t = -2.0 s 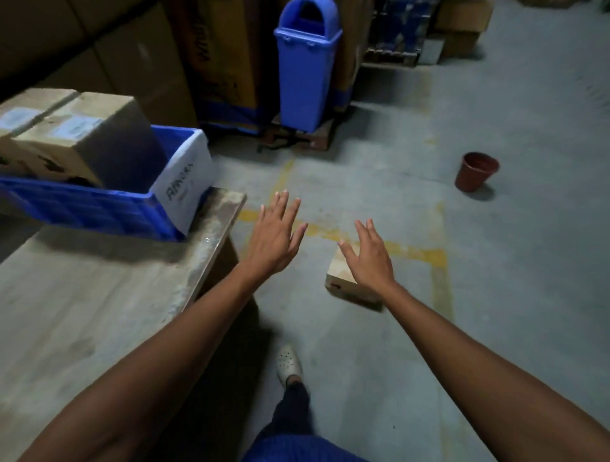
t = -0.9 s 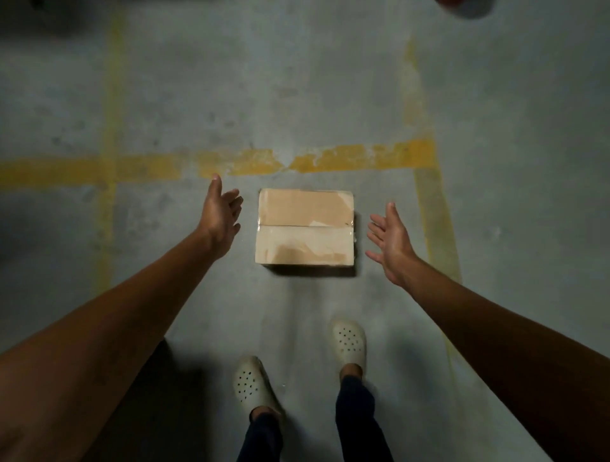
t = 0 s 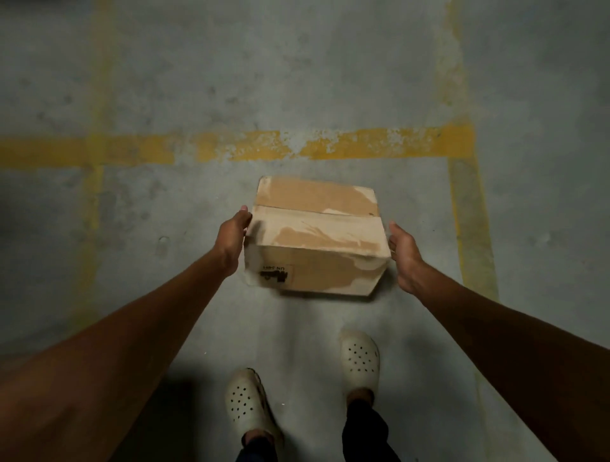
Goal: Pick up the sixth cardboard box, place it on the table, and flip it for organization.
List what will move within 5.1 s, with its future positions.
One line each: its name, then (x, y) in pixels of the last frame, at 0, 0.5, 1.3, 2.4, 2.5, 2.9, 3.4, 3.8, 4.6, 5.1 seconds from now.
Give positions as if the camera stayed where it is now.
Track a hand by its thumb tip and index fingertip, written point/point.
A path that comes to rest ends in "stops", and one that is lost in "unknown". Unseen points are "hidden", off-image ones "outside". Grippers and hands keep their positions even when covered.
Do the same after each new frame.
brown cardboard box with torn tape marks: (316, 238) (308, 258) hidden hidden hidden hidden hidden hidden hidden hidden
left hand: (246, 211)/(260, 215) outside unknown
right hand: (391, 227)/(375, 235) (522, 213)/(548, 152) unknown

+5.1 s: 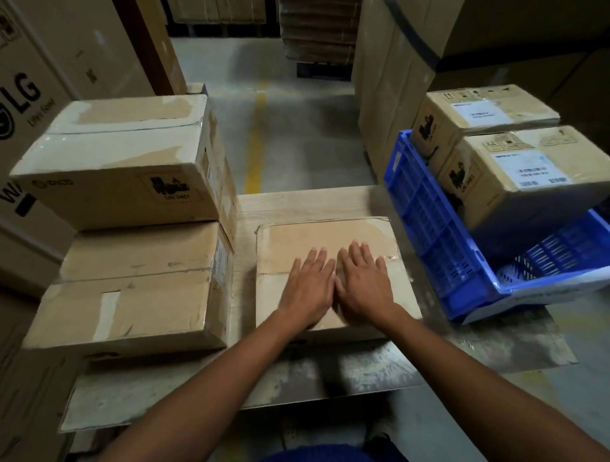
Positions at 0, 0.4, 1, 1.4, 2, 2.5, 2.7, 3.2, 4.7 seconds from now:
brown cardboard box with torn tape marks: (334, 278) (334, 278) (334, 278) (334, 278) (334, 278) (326, 278) (329, 265) (326, 239) (325, 245)
left hand: (333, 273)/(333, 254) (339, 279)/(339, 261) (351, 318)/(353, 306) (365, 285)/(370, 260) (349, 251)/(340, 226) (281, 230)/(265, 221) (278, 213)/(258, 197) (270, 227)/(263, 226) (329, 216)/(328, 198)
right hand: (335, 271)/(344, 245) (344, 281)/(349, 259) (360, 311)/(360, 298) (372, 285)/(378, 261) (353, 258)/(364, 233) (354, 242)/(376, 220) (358, 218)/(387, 196) (372, 223)/(394, 225) (323, 225)/(341, 195)

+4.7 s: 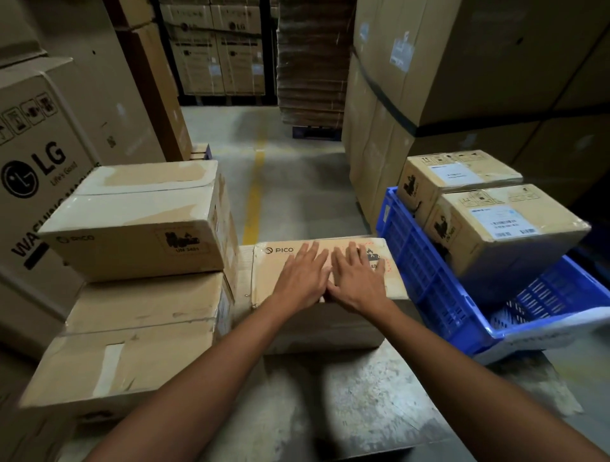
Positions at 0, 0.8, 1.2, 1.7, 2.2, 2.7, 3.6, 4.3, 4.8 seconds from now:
left hand: (328, 266)/(326, 249) (332, 285)/(325, 281) (286, 250)/(271, 241) (287, 277)/(269, 258) (298, 340)/(276, 321) (296, 331)/(294, 305) (298, 281)/(299, 264) (336, 299)/(333, 278) (341, 305)/(337, 294)
right hand: (322, 274)/(338, 246) (339, 284)/(353, 278) (347, 268)/(369, 248) (356, 308)/(385, 252) (356, 336)/(379, 324) (304, 328)/(300, 302) (300, 277)/(306, 267) (340, 288)/(343, 274) (350, 300)/(351, 296)

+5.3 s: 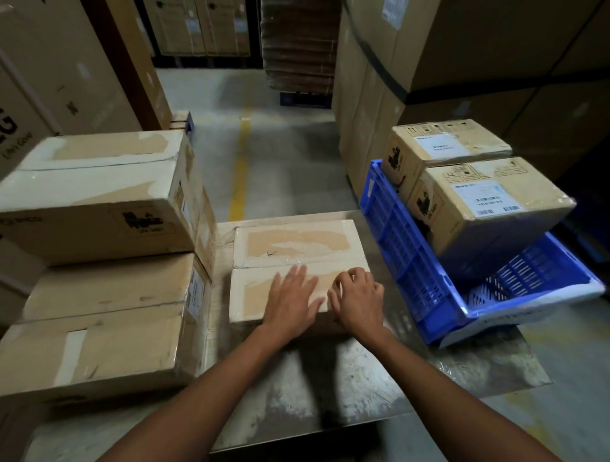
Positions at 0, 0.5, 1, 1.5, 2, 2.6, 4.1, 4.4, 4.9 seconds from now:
brown cardboard box with torn tape marks: (300, 274) (299, 277) (297, 242) (307, 249) (309, 247) (309, 247) (311, 236) (300, 240) (280, 278)
left hand: (319, 294)/(314, 274) (251, 242)/(229, 234) (217, 222)/(227, 244) (247, 254)/(237, 239) (275, 239)/(271, 244) (290, 223)/(287, 216) (259, 230)/(247, 226) (250, 225)/(236, 219) (246, 194)/(251, 189)
right hand: (332, 289)/(339, 285) (343, 251)/(371, 238) (353, 246)/(375, 237) (325, 264)/(348, 223) (284, 254)/(290, 246) (300, 229)/(305, 220) (348, 197)/(370, 181) (323, 198)/(335, 170) (320, 192)/(320, 201)

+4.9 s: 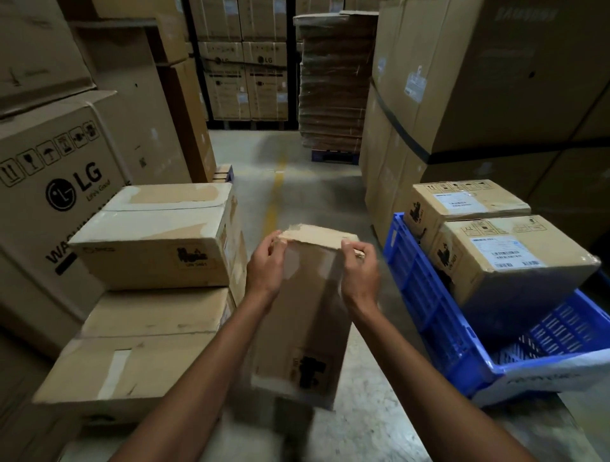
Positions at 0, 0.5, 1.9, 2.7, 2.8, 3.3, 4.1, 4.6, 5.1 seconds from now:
brown cardboard box with torn tape marks: (305, 314) (323, 307) (324, 309) (322, 314) (318, 321) (316, 348) (312, 324) (316, 309) (310, 306)
left hand: (281, 237)/(285, 234) (298, 303)/(291, 288) (318, 260)/(317, 248) (252, 254)/(286, 267) (247, 265)/(280, 279) (268, 315)/(295, 326) (265, 259)/(290, 272) (273, 269)/(298, 277) (309, 320)/(312, 298)
right hand: (344, 239)/(345, 246) (352, 302)/(354, 293) (321, 264)/(331, 248) (384, 262)/(356, 280) (382, 275)/(354, 298) (363, 325)/(342, 353) (374, 272)/(343, 285) (365, 277)/(339, 289) (325, 318)/(326, 299)

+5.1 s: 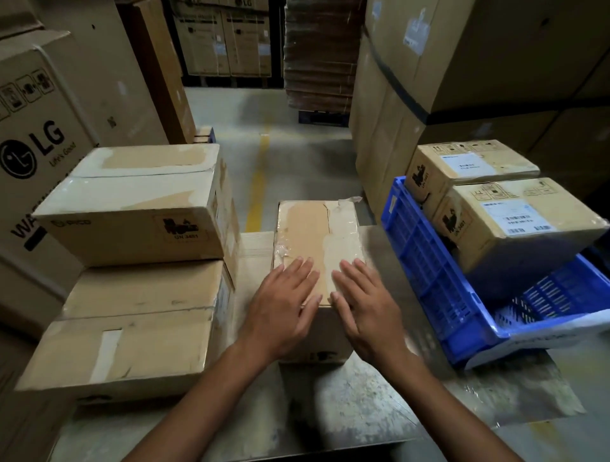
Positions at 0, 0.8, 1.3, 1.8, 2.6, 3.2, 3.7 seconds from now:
brown cardboard box with torn tape marks: (317, 278) (317, 278) (331, 281) (380, 284) (343, 373) (22, 402) (42, 327)
left hand: (318, 294)/(318, 270) (308, 233)/(313, 224) (296, 226)/(293, 213) (319, 278)/(309, 283) (242, 282)/(227, 271) outside (19, 278)/(6, 266)
right hand: (334, 291)/(334, 271) (311, 236)/(323, 222) (322, 238)/(332, 215) (390, 265)/(415, 231) (419, 336)/(420, 296) (165, 336)/(165, 313) (156, 286)/(173, 271)

